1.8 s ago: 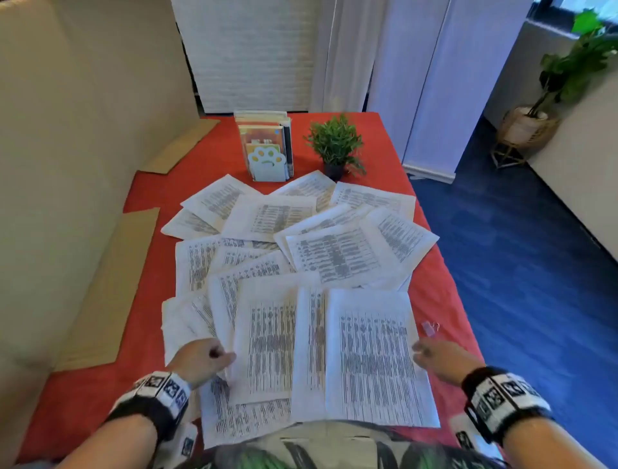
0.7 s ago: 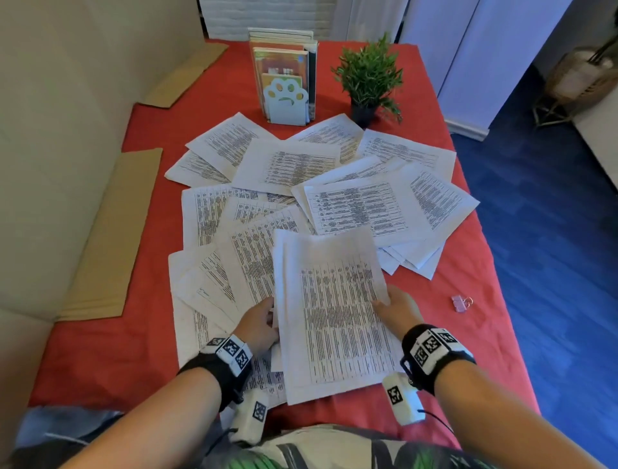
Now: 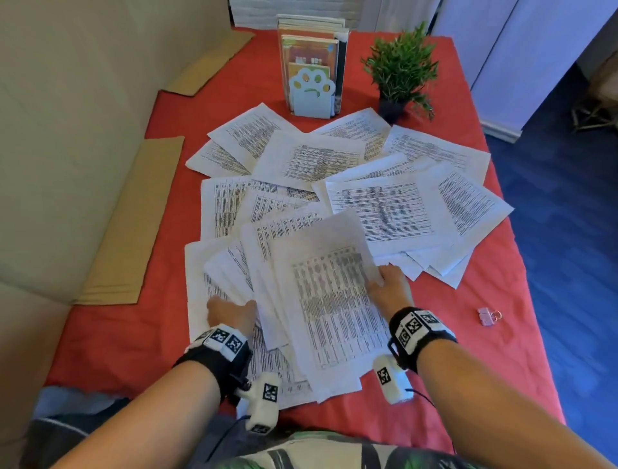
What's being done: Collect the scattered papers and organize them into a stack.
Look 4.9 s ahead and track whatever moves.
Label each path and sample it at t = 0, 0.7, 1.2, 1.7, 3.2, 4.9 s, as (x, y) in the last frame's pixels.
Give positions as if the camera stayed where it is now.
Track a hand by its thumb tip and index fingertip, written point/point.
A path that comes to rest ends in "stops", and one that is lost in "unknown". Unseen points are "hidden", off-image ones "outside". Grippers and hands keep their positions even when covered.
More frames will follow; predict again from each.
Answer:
stack of printed papers: (328, 300) (323, 311) (308, 306) (292, 319) (314, 311) (320, 309)
left hand: (253, 304)/(217, 301) (245, 302)/(239, 293) (214, 295)/(201, 298) (256, 306)/(220, 274) (249, 317)/(232, 282) (261, 304)/(261, 301)
right hand: (372, 283)/(372, 288) (369, 295)/(370, 275) (350, 282)/(353, 288) (334, 300)/(329, 288) (390, 311)/(402, 280) (373, 301)/(378, 290)

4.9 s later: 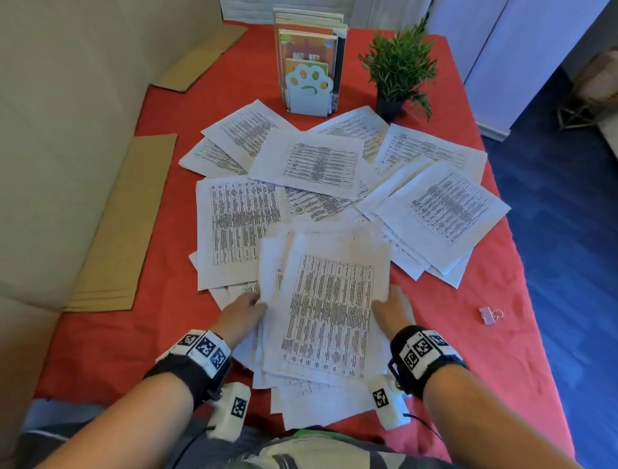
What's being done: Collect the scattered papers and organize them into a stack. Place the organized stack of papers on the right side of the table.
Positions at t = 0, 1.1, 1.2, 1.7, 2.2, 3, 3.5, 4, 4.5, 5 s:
stack of printed papers: (323, 311) (323, 295) (327, 282) (351, 225) (352, 248) (344, 249) (342, 246) (338, 242) (272, 252) (248, 263)
stack of printed papers: hidden hidden hidden hidden hidden hidden hidden hidden (443, 203) (357, 210)
left hand: (263, 307)/(262, 304) (281, 295)/(281, 281) (280, 286)/(280, 263) (313, 260)/(300, 221) (303, 244)/(286, 216) (301, 245)/(278, 210) (299, 249)/(287, 217) (300, 259)/(289, 241) (236, 275)/(233, 270) (218, 285)/(214, 275)
right hand: (377, 302)/(380, 290) (367, 304)/(368, 298) (365, 293)/(370, 278) (389, 264)/(405, 228) (390, 273)/(394, 246) (374, 272)/(381, 248) (370, 264)/(373, 251) (372, 249)/(379, 257) (450, 246)/(475, 234) (399, 242)/(387, 212)

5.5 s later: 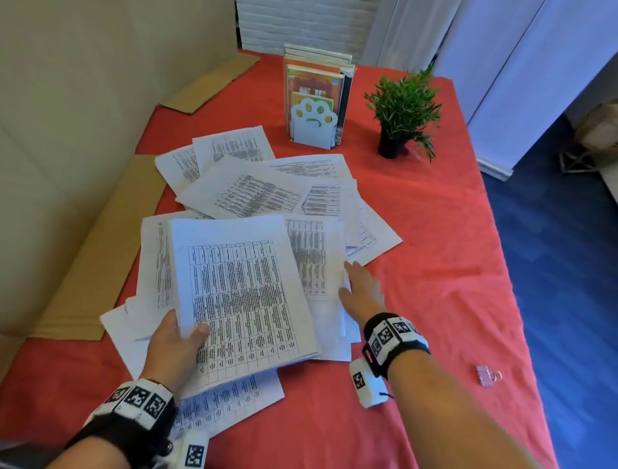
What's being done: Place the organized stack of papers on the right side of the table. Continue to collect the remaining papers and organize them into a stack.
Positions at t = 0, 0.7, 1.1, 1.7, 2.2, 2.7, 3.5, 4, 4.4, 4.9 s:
stack of printed papers: (243, 300) (444, 257) (458, 271) stops
stack of printed papers: (314, 266) (295, 275) (295, 275) (299, 279) (346, 300) (348, 296) (348, 243) (293, 268) (252, 350) (197, 355)
left hand: (205, 323)/(202, 311) (270, 303)/(245, 276) (171, 317)/(147, 298) (193, 343)/(177, 289) (179, 331)/(160, 289) (156, 310)/(156, 306) (189, 381)/(187, 379) (173, 384)/(191, 346) (206, 372)/(174, 330) (128, 383)/(121, 355)
right hand: (344, 288)/(346, 261) (498, 290)/(493, 284) (449, 276)/(444, 256) (335, 288)/(339, 281) (398, 311)/(391, 304) (400, 307)/(391, 303) (421, 258)/(419, 258) (354, 277)/(353, 279) (301, 358)/(301, 358) (293, 285)/(283, 261)

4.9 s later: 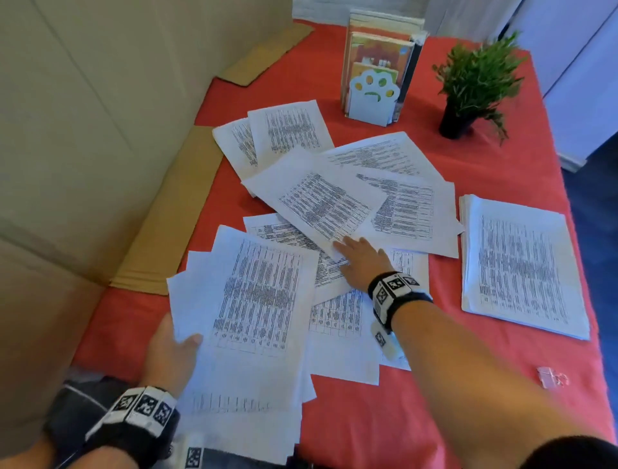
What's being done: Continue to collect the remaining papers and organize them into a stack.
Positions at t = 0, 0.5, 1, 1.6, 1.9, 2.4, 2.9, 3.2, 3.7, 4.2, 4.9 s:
stack of printed papers: (251, 319) (211, 237) (240, 263) (198, 255) (213, 257) (257, 297) (303, 312) (315, 316) (310, 324) (382, 314) (375, 310)
left hand: (193, 336)/(188, 310) (160, 268)/(151, 255) (189, 279)/(185, 262) (151, 281)/(139, 270) (170, 284)/(161, 278) (213, 322)/(211, 301) (224, 281)/(233, 292) (238, 308)/(235, 296) (276, 311)/(276, 287) (310, 352)/(301, 317) (269, 288)/(268, 295)
right hand: (345, 262)/(336, 238) (373, 278)/(369, 262) (431, 274)/(425, 260) (429, 273)/(420, 272) (441, 254)/(441, 252) (438, 256)/(436, 250) (368, 313)/(368, 316) (390, 315)/(390, 321) (360, 319)/(380, 289) (441, 328)/(442, 307) (435, 322)/(433, 303)

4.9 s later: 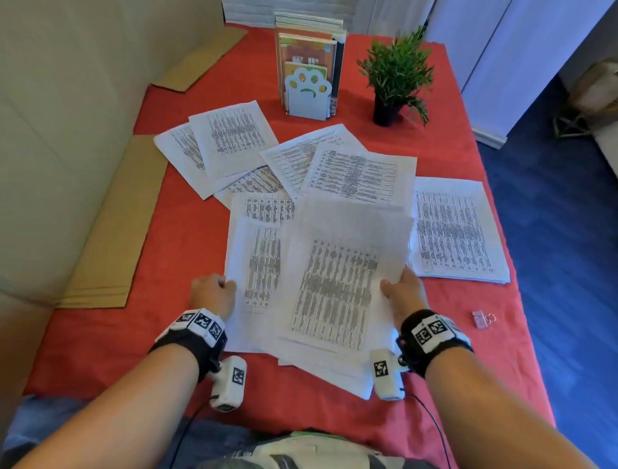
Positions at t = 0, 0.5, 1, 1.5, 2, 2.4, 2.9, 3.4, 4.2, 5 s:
stack of printed papers: (333, 288) (304, 300) (302, 306) (301, 289) (322, 210) (325, 246) (321, 250) (321, 243) (320, 240) (306, 234)
left hand: (229, 281)/(228, 289) (228, 291)/(229, 301) (248, 300)/(253, 310) (266, 276)/(246, 267) (271, 233)/(246, 192) (278, 262)/(259, 221) (274, 234)/(263, 216) (273, 234)/(262, 216) (279, 230)/(264, 216) (255, 216)/(258, 216)
right hand: (383, 288)/(379, 271) (381, 287)/(377, 259) (348, 284)/(356, 265) (348, 280)/(345, 260) (375, 244)/(380, 210) (370, 277)/(372, 229) (385, 241)/(381, 185) (370, 252)/(383, 212) (368, 246)/(398, 190) (359, 241)/(358, 232)

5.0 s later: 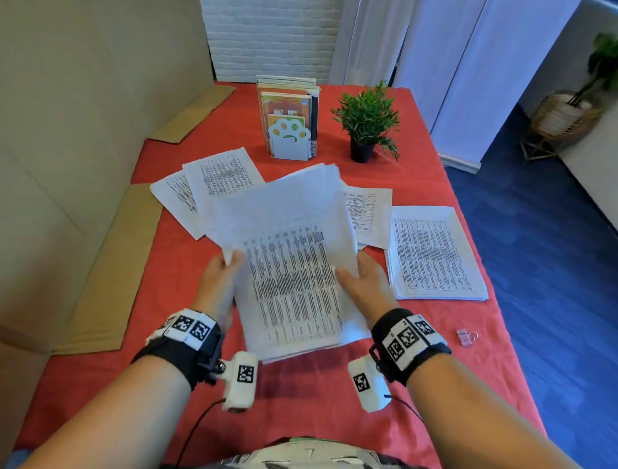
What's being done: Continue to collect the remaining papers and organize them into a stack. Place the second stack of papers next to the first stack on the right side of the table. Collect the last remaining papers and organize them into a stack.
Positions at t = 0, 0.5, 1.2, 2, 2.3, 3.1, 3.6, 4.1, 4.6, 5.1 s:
stack of printed papers: (290, 266) (286, 263) (292, 263) (256, 229) (320, 224) (450, 237) (442, 241) (426, 253) stops
small bunch of printed sheets: (367, 213) (367, 213) (367, 213) (367, 213) (367, 213) (367, 213) (360, 183) (326, 201) (280, 211) (248, 202)
left hand: (243, 253)/(246, 252) (241, 277)/(251, 265) (263, 285)/(254, 271) (243, 264)/(225, 257) (279, 245)/(284, 245) (304, 223)/(272, 228) (291, 229)/(282, 233) (267, 256)/(264, 258) (252, 260)/(258, 255) (215, 245)/(217, 249)
right hand: (338, 269)/(336, 261) (339, 249)/(334, 258) (348, 257)/(339, 235) (345, 254)/(344, 243) (353, 263)/(353, 248) (449, 271)/(450, 263) (439, 277)/(440, 275) (373, 305)/(372, 295) (322, 261)/(321, 233) (312, 239)/(319, 243)

